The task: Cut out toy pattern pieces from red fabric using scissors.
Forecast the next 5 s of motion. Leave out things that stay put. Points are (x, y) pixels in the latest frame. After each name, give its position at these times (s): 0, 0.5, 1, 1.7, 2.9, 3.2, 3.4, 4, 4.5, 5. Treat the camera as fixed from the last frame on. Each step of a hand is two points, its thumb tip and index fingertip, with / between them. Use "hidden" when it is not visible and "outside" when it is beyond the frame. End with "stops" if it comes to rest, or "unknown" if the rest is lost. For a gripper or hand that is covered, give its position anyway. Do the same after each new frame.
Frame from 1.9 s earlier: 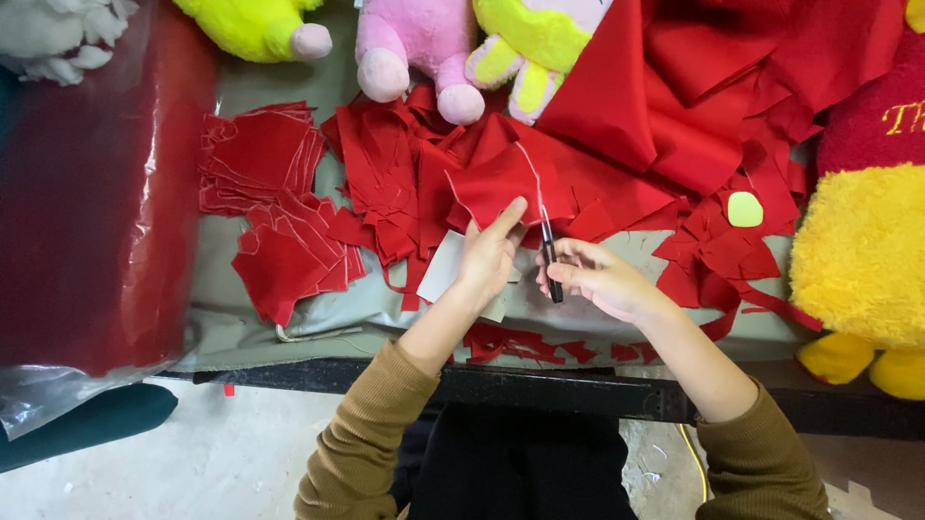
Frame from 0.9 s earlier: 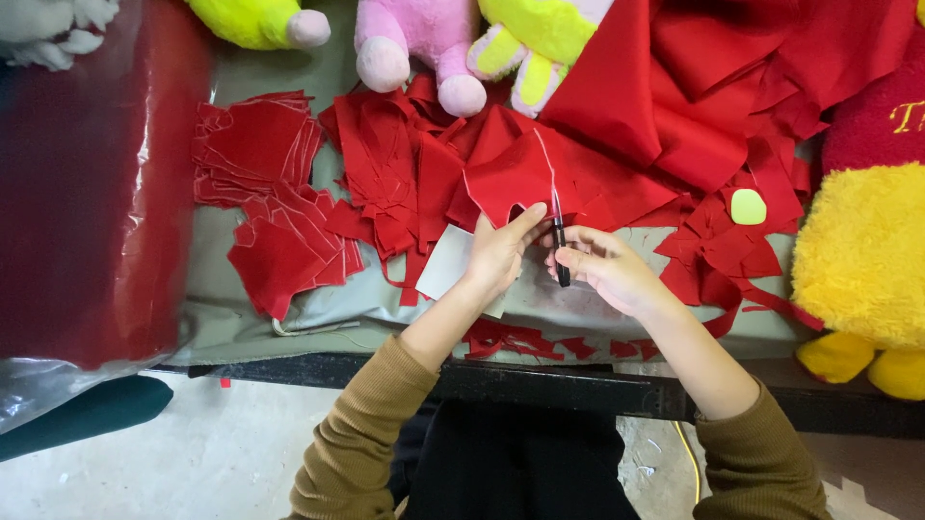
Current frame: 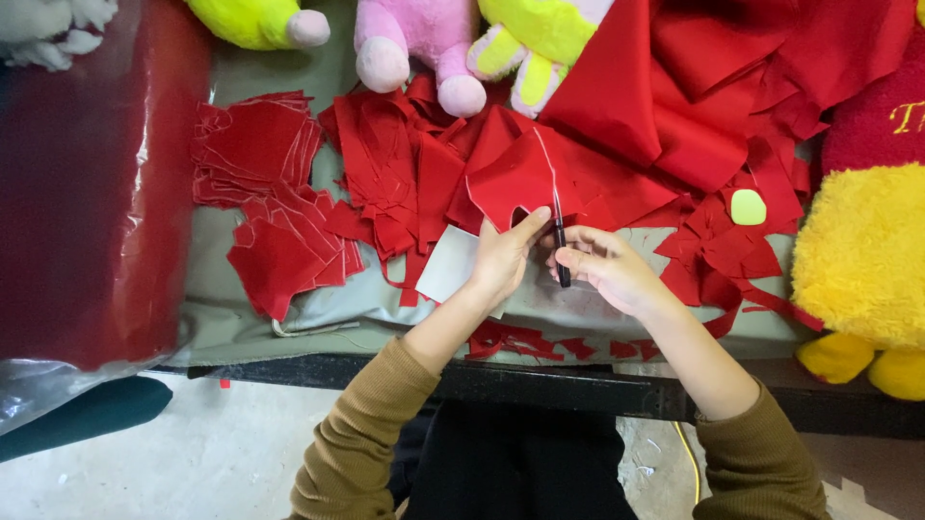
left hand: (550, 210)/(524, 183) (550, 212)/(522, 183) (552, 211)/(526, 184) (554, 213)/(530, 186) (558, 216)/(543, 194) (559, 218)/(546, 197) (558, 223)/(546, 203) (562, 224)/(549, 201) (566, 225)/(552, 203) (508, 179)/(525, 177)
right hand: (556, 254)/(547, 241) (556, 254)/(547, 243) (557, 254)/(550, 244) (559, 254)/(552, 246) (564, 248)/(554, 242) (563, 249)/(554, 240) (564, 246)/(559, 240) (564, 242)/(561, 235) stops

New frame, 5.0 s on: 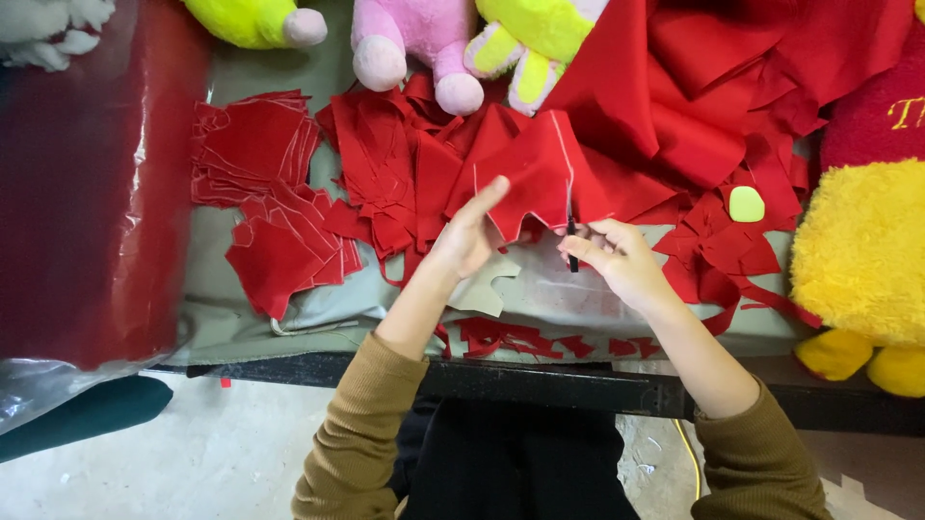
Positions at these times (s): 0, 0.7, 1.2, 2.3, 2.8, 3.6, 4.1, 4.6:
red fabric piece with chalk outline: (528, 173) (511, 183) (508, 183) (512, 187) stops
left hand: (505, 178)/(523, 176) (548, 209)/(527, 190) (549, 202)/(529, 189) (549, 208)/(526, 190) (549, 206)/(526, 188) stops

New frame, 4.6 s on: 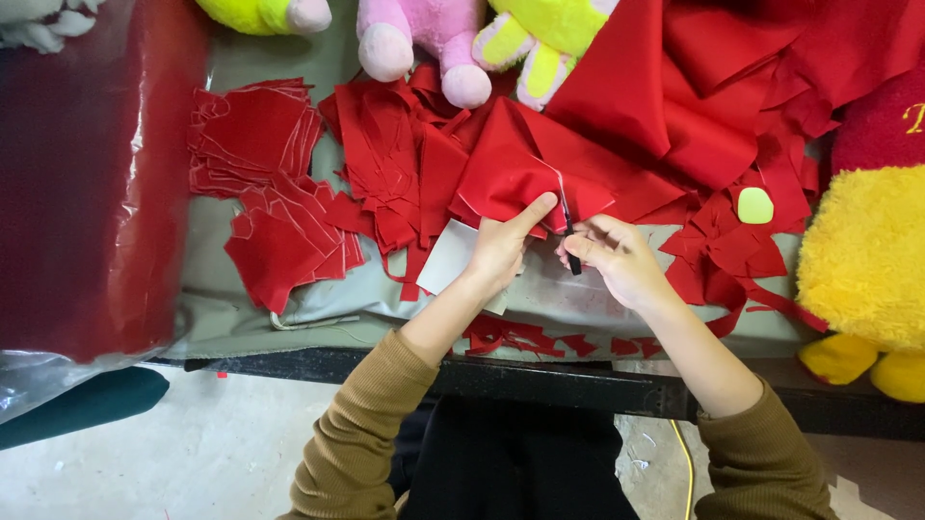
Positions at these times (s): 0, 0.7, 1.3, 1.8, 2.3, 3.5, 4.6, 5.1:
red fabric piece with chalk outline: (516, 185) (519, 185) (526, 187) (527, 188) (529, 187) (528, 188) (504, 178) (494, 161)
left hand: (553, 196)/(527, 179) (555, 202)/(530, 184) (562, 208)/(538, 189) (565, 212)/(542, 192) (565, 213)/(543, 194) (573, 207)/(555, 207) (525, 172)/(506, 164) (513, 165)/(492, 154)
right hand: (564, 238)/(564, 228) (566, 240)/(567, 229) (568, 234)/(577, 235) (564, 231)/(573, 231) (571, 229)/(576, 231) (570, 226)/(575, 226) (580, 228)/(582, 237) (575, 237)/(563, 227)

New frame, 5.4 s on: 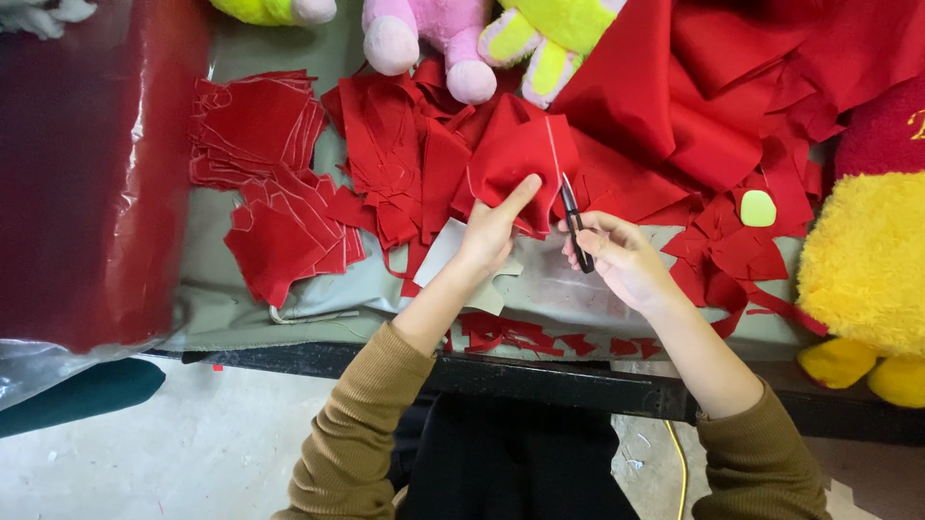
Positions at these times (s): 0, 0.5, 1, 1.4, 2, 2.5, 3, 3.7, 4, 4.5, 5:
red fabric piece with chalk outline: (517, 163) (528, 179) (527, 180) (528, 181) (528, 180) (529, 181) (532, 181) (533, 183) (535, 183) stops
left hand: (538, 176)/(520, 163) (557, 188)/(529, 171) (552, 194)/(526, 173) (557, 198)/(529, 177) (557, 196)/(528, 173) (555, 197)/(528, 174) (556, 201)/(531, 177) (559, 200)/(533, 176) (561, 200)/(536, 178) (563, 206)/(537, 180) (566, 209)/(542, 183)

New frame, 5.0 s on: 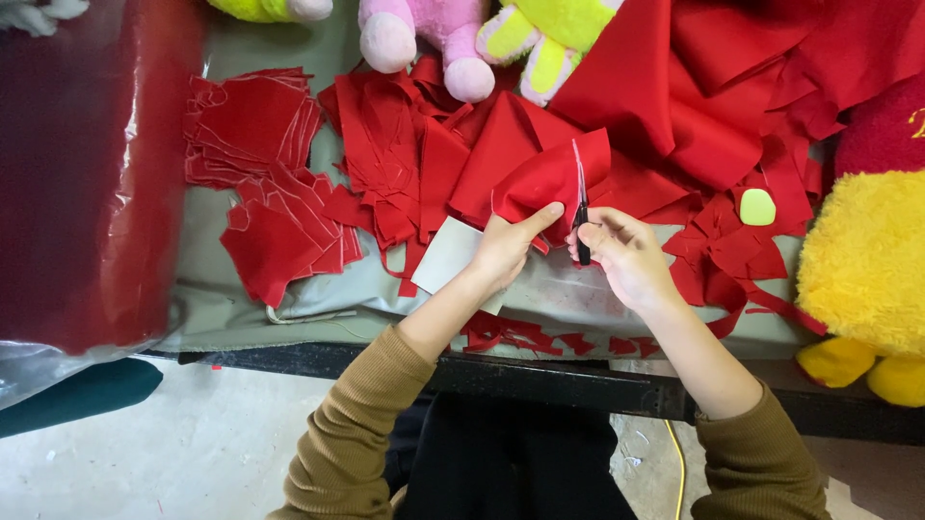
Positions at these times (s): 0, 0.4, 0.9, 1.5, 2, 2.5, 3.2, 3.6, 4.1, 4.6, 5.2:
small black-handled scissors: (582, 215) (583, 215) (590, 211) (592, 209) (596, 205) (598, 205) (603, 200) (604, 200) (579, 217) (581, 216) (566, 226)
red fabric piece with chalk outline: (539, 183) (541, 185) (548, 188) (548, 188) (551, 191) (552, 190) (553, 193) (548, 185) (537, 198) (536, 195) (530, 238)
left hand: (565, 208)/(540, 181) (568, 208)/(544, 182) (574, 215)/(550, 189) (575, 212)/(556, 194) (576, 216)/(556, 196) (574, 217)/(548, 190) (573, 217)/(545, 189) (543, 190)/(465, 124) (560, 200)/(551, 189) (547, 198)/(535, 176) (535, 179)/(536, 193)
right hand: (580, 226)/(575, 217) (580, 226)/(577, 218) (583, 222)/(582, 213) (584, 221)/(584, 212) (591, 217)/(590, 208) (592, 216)/(592, 209) (598, 215)/(598, 203) (599, 220)/(595, 205) (580, 234)/(571, 226) (581, 232)/(572, 222) (569, 240)/(566, 228)

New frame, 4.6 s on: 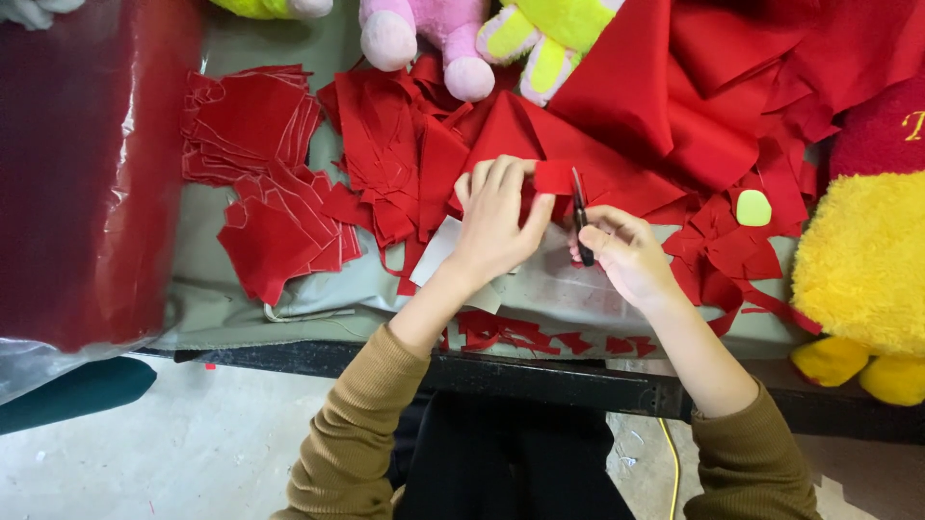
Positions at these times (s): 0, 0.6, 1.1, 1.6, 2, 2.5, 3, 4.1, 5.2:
small black-handled scissors: (581, 217) (566, 227) (577, 212) (584, 206) (597, 215) (585, 223) (586, 225) (619, 210) (642, 195)
red fabric piece with chalk outline: (538, 195) (531, 238) (546, 231) (555, 230) (557, 238) (562, 256) (567, 255) (566, 231) (546, 206)
left hand: (548, 199)/(536, 176) (537, 180)/(538, 193) (530, 185)/(514, 169) (544, 195)/(549, 167) (551, 212)/(559, 169) (569, 239)/(578, 185) (568, 240)/(572, 188) (555, 217)/(538, 148) (507, 173)/(497, 152)
right hand: (581, 232)/(572, 222) (570, 241)/(566, 229) (593, 227)/(579, 212) (604, 219)/(589, 211) (606, 214)/(596, 223) (588, 219)/(581, 233) (593, 225)/(585, 233) (626, 203)/(605, 204) (657, 200)/(629, 202)

